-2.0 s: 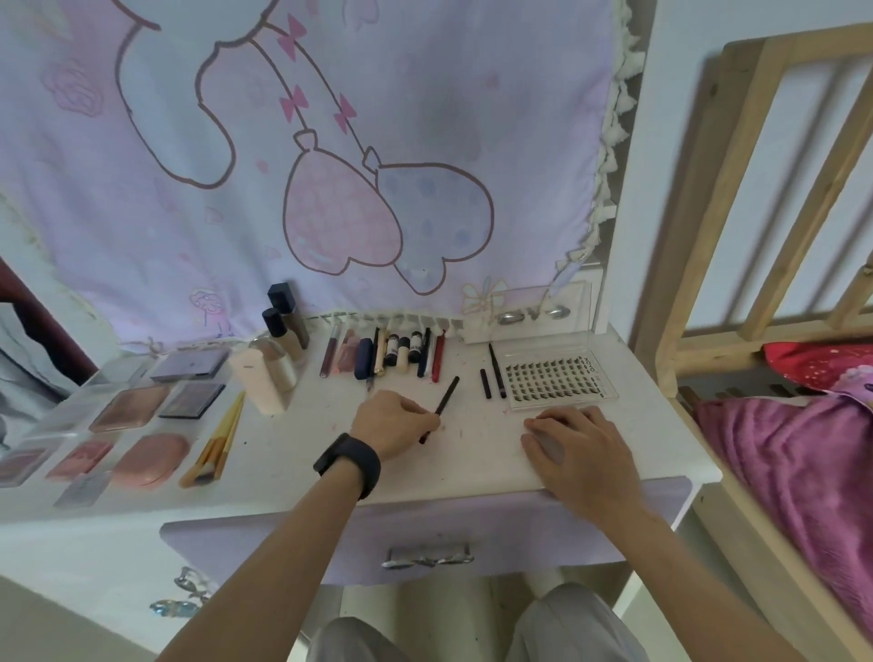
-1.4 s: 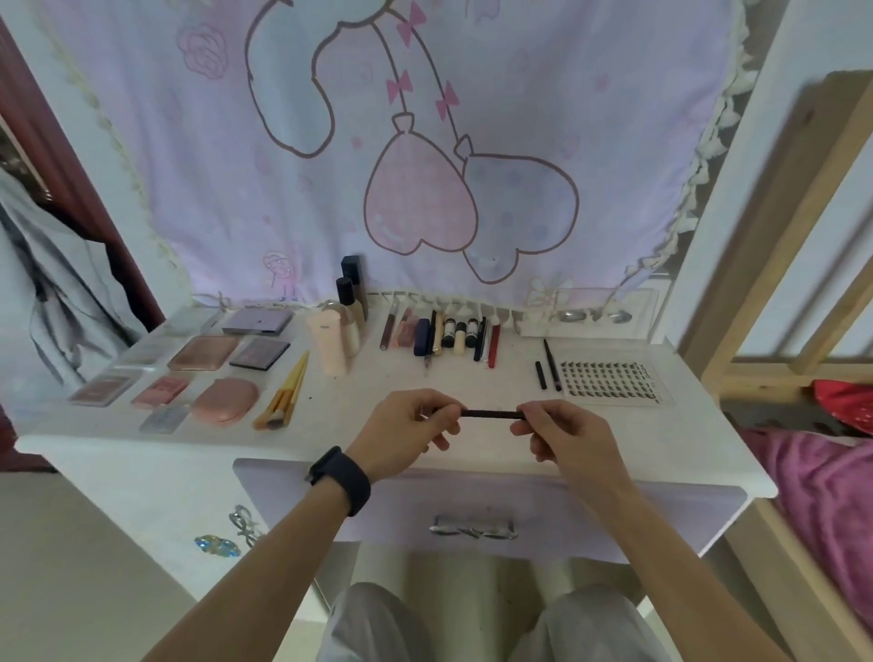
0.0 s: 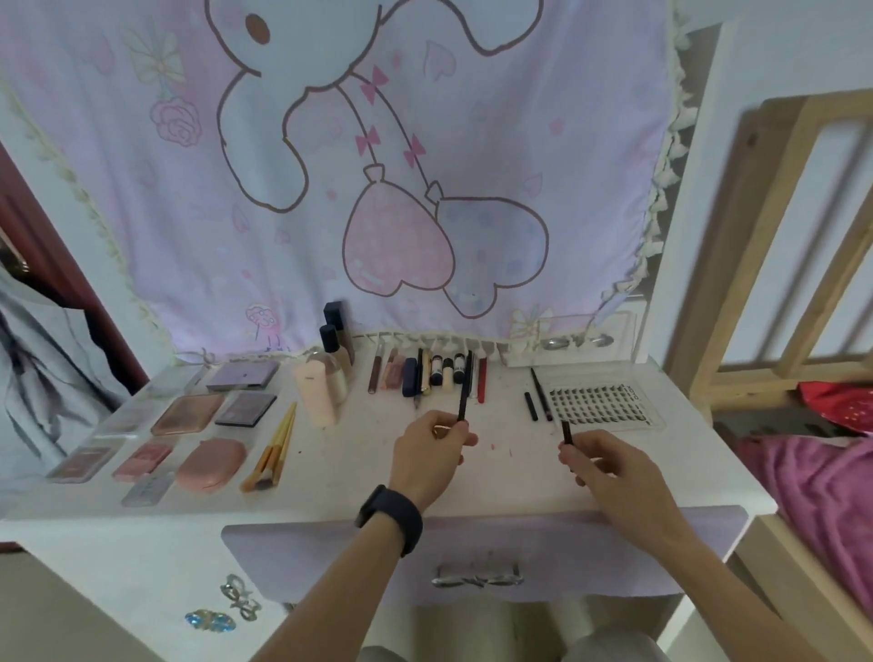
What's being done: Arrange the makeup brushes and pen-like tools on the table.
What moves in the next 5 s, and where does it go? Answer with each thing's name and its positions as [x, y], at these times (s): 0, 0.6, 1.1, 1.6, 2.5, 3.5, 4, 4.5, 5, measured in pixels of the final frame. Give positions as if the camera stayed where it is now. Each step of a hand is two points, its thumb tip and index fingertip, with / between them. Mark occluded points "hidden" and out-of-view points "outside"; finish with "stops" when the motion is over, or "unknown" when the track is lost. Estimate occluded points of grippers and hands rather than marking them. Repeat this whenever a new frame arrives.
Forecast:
slim black eyeliner pen: [464, 400] [514, 391] [531, 398] stops
black eyeliner cap: [566, 433] [599, 420] [595, 423] [595, 425] [589, 422] [527, 405] stops
left hand: [462, 416]/[464, 420] [524, 402]/[518, 413] [531, 392]/[528, 401] [529, 389]/[530, 400] [545, 381]/[544, 382] [525, 380]/[518, 394] [529, 395]/[524, 393] [475, 375]/[481, 369] [497, 385]/[487, 396]
right hand: [564, 449]/[564, 453] [594, 436]/[597, 436] [593, 437]/[596, 440] [593, 439]/[596, 442] [589, 434]/[590, 436] [579, 454]/[584, 445] [579, 454]/[583, 445] [579, 463]/[578, 457] [578, 465]/[579, 455]

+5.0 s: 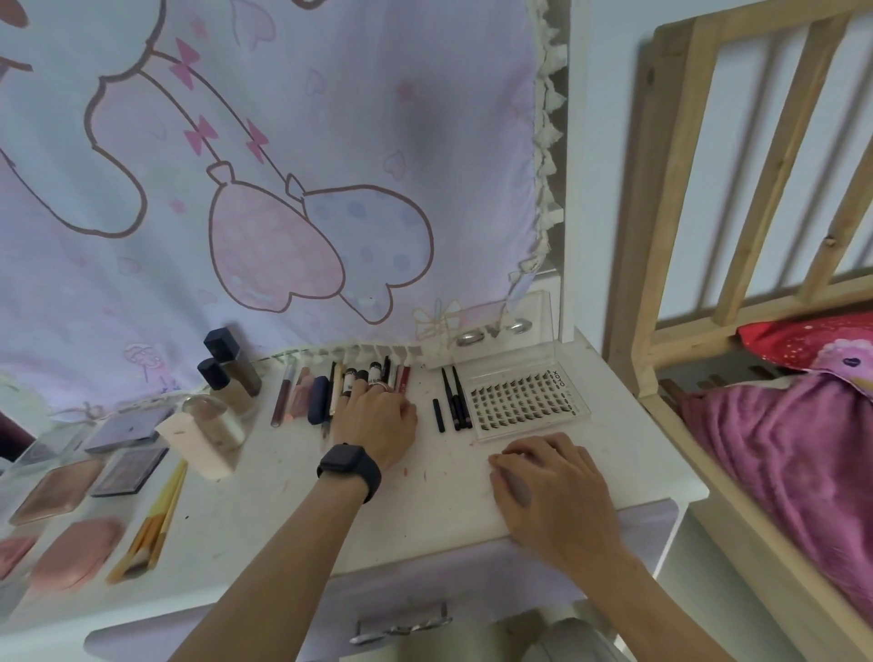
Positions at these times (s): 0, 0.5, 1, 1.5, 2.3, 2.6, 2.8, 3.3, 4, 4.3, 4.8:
red eyeliner pen: [404, 384] [394, 426] [363, 528] [344, 555] [313, 482] [375, 447] [404, 426] [437, 407] [438, 404] stops
red eyeliner cap: [406, 373] [406, 408] [433, 495] [411, 519] [470, 479] [497, 446] [493, 453] [499, 455] [494, 455] [494, 449] [484, 454]
left hand: [409, 398]/[404, 410] [383, 438]/[381, 438] [357, 510]/[366, 490] [363, 526]/[382, 492] [324, 483]/[341, 478] [392, 426]/[386, 423] [421, 407]/[408, 413] [435, 393]/[427, 396] [439, 392]/[433, 395] [461, 421]/[461, 419] [468, 437]/[469, 434]
right hand: [497, 480]/[499, 467] [500, 477]/[500, 466] [436, 478]/[442, 518] [401, 498]/[429, 557] [467, 493]/[464, 499] [484, 455]/[486, 447] [484, 465]/[489, 458] [486, 467]/[497, 458] [483, 461]/[489, 449] [489, 460]/[491, 440] [477, 476]/[487, 454]

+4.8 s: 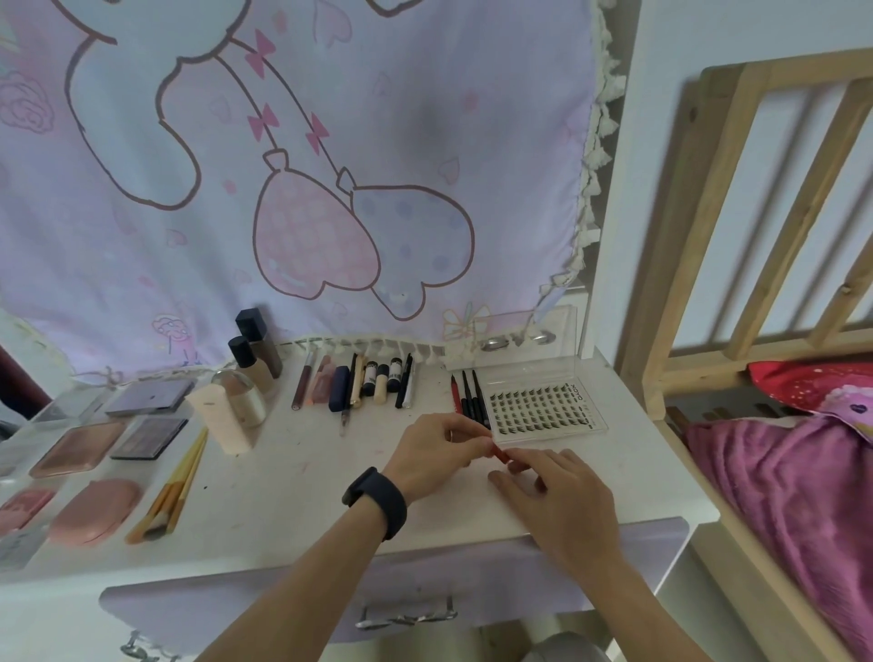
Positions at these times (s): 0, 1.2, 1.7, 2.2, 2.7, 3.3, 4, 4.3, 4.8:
red eyeliner cap: [502, 456] [453, 419] stops
silver mascara tube: [409, 392] hidden [416, 384] [417, 417] [410, 482] [404, 523] [364, 515] [365, 516] [349, 516]
silver-handled mascara wand: [413, 371] hidden [418, 367] [430, 404] [450, 472] [450, 501] [416, 506] [431, 505] [431, 492]
left hand: [490, 438]/[491, 435] [442, 393]/[443, 398] [418, 391]/[409, 402] [408, 420]/[397, 417] [389, 487]/[398, 475] [389, 511]/[413, 537] [373, 511]/[389, 499] [369, 512]/[384, 501] [353, 510]/[370, 507]
right hand: [495, 476]/[506, 457] [497, 480]/[502, 477] [496, 482]/[502, 476] [496, 484]/[504, 478] [461, 463]/[475, 510] [424, 479]/[450, 544] [408, 513]/[416, 486] [422, 520]/[415, 494] [431, 499]/[415, 494]

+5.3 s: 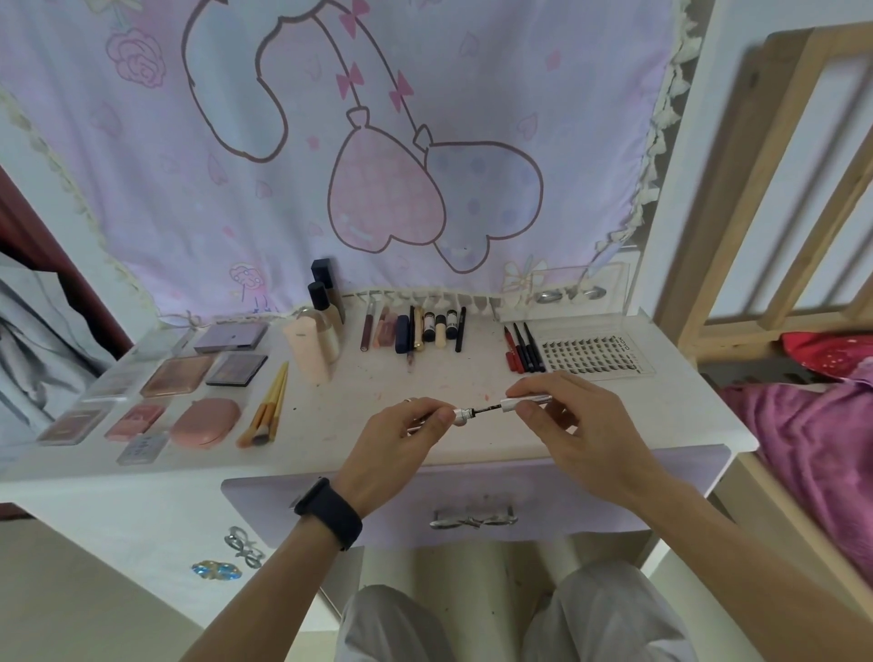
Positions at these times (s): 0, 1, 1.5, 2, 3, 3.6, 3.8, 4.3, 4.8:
silver mascara tube: [443, 418] [453, 421] [450, 416] [421, 388] [501, 351] stops
silver-handled mascara wand: [511, 404] [533, 400] [531, 393] [577, 373] [594, 362] [591, 359] [580, 354] [530, 347] [480, 347]
left hand: [448, 408]/[464, 417] [454, 403]/[468, 434] [447, 398]/[466, 427] [416, 369]/[435, 377] [506, 345]/[499, 350] [497, 348]/[492, 346] [542, 349]/[546, 344] [532, 341]/[533, 343] [488, 346]/[478, 351]
right hand: [518, 405]/[506, 398] [540, 391]/[535, 398] [543, 386]/[537, 384] [587, 391]/[581, 383] [612, 374]/[598, 359] [609, 370]/[598, 358] [597, 362]/[599, 367] [560, 363]/[563, 372] [572, 408]/[580, 411]

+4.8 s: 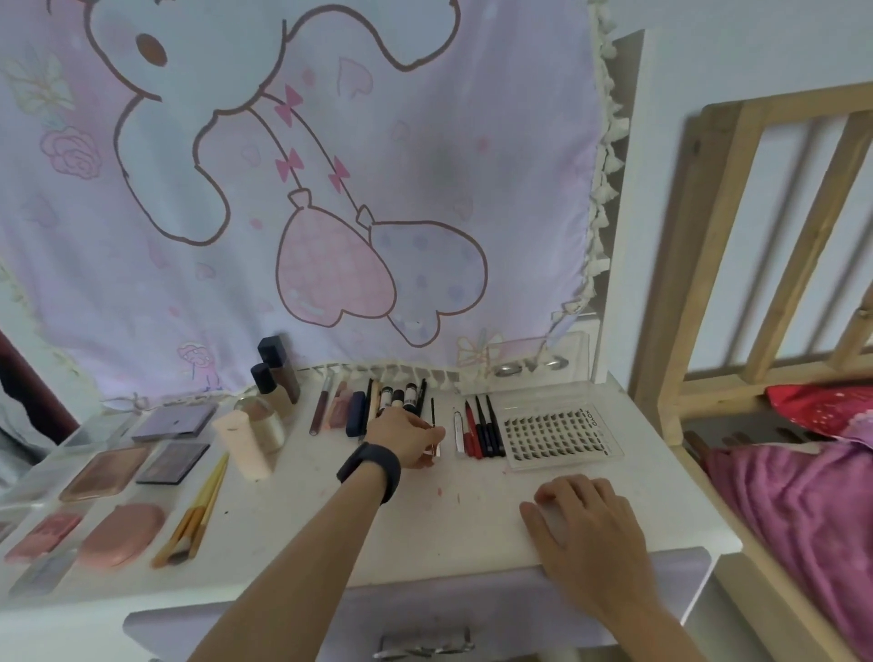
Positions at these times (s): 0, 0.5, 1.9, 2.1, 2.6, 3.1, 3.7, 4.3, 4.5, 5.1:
black eyebrow pencil: [420, 400] [420, 400] [420, 400] [420, 400] [433, 410] [398, 423] [449, 478] [442, 488] [445, 490] [474, 433]
black eyebrow pencil cap: hidden hidden hidden hidden [421, 423] [378, 449] [405, 489] [398, 487] [401, 490] [370, 470]
left hand: [443, 429]/[433, 436] [448, 436]/[442, 436] [444, 433]/[440, 431] [414, 420]/[412, 413] [406, 421]/[407, 411] [364, 454]/[373, 439] [400, 486]/[411, 481] [392, 477]/[401, 480] [394, 478]/[403, 484] [363, 478]/[368, 477]
right hand: [530, 508]/[541, 509] [532, 510]/[545, 509] [533, 517]/[537, 500] [533, 517]/[537, 501] [533, 516]/[537, 501] [535, 517]/[540, 500] [464, 462]/[460, 483] [457, 478]/[450, 501] [460, 481]/[454, 497] [502, 465]/[487, 446]

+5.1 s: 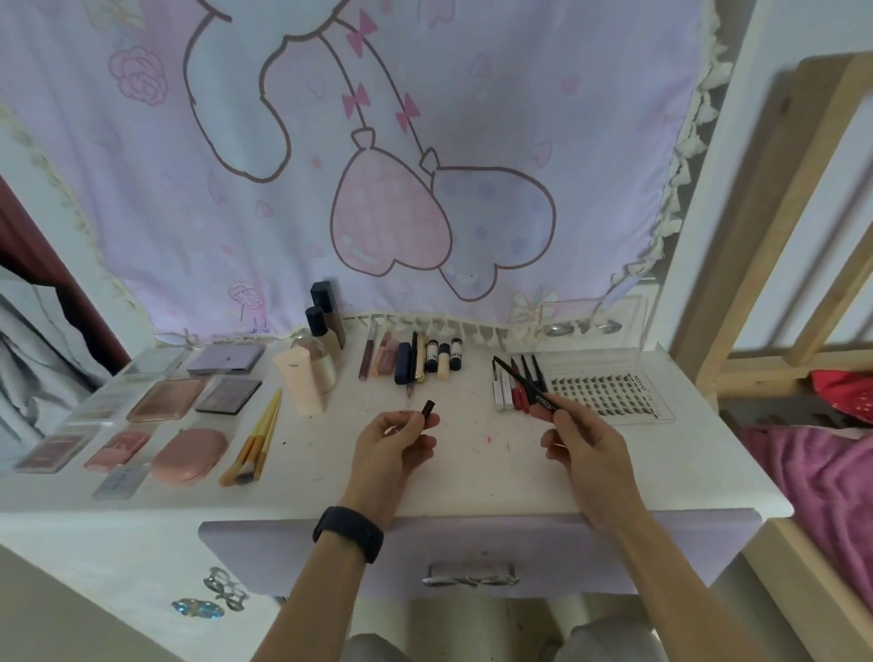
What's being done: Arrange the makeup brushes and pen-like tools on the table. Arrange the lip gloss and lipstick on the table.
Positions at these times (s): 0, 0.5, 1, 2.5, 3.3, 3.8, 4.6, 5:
black eyebrow pencil: [527, 385] [510, 381] [495, 383] stops
black eyebrow pencil cap: [426, 411] [479, 418] [497, 418] [471, 396] stops
left hand: [419, 418]/[423, 417] [479, 399]/[475, 397] [507, 400]/[511, 398] [493, 380]/[473, 377] [480, 380]/[470, 382] [483, 383]/[479, 382] [468, 343]/[465, 342] [470, 357]/[461, 363]
right hand: [557, 416]/[543, 396] [543, 407]/[537, 400] [517, 426]/[518, 406] [574, 461]/[580, 443] [573, 463]/[582, 444] [574, 464]/[576, 451] stops

